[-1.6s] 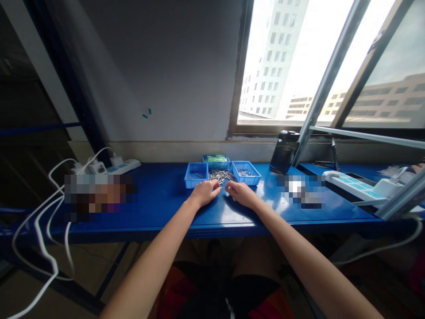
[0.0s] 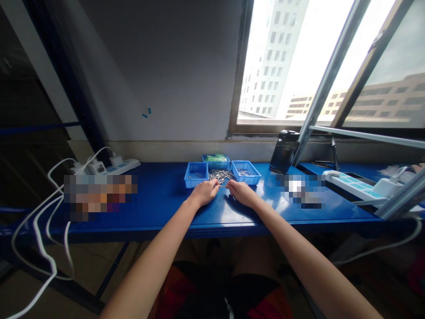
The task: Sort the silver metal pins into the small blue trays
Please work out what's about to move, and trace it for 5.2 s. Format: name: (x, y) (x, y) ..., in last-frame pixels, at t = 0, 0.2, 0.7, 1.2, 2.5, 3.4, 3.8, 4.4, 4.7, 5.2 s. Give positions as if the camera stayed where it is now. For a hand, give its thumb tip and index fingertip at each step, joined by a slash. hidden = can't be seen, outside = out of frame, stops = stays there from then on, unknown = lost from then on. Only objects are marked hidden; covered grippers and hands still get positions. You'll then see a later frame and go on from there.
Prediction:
silver metal pin: (224, 186) (224, 186) (224, 185) (225, 185) (225, 185) (224, 186) (225, 186) (225, 185) (225, 185) (244, 174)
right hand: (228, 187)/(227, 191) (229, 186)/(227, 191) (227, 189)/(227, 190) (229, 188)/(227, 190) (229, 186)/(228, 191) (227, 188)/(227, 191) (227, 189)/(226, 190) (228, 187)/(227, 189) (228, 187)/(228, 192) (247, 173)/(247, 175)

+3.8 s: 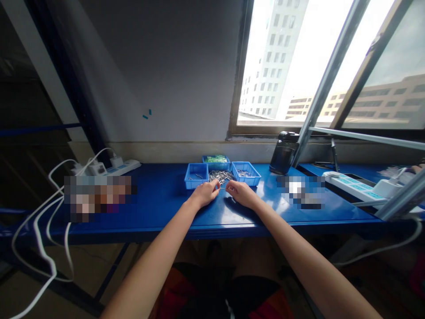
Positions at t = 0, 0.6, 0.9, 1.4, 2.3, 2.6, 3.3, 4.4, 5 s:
silver metal pin: (225, 187) (225, 186) (226, 186) (244, 175) hidden hidden hidden hidden hidden
right hand: (227, 190)/(227, 191) (228, 188)/(227, 190) (228, 187)/(228, 193) (247, 174)/(247, 176) (237, 183)/(232, 179) (229, 189)/(225, 182) (225, 188)/(225, 180) (229, 187)/(227, 187) (228, 192)/(223, 194)

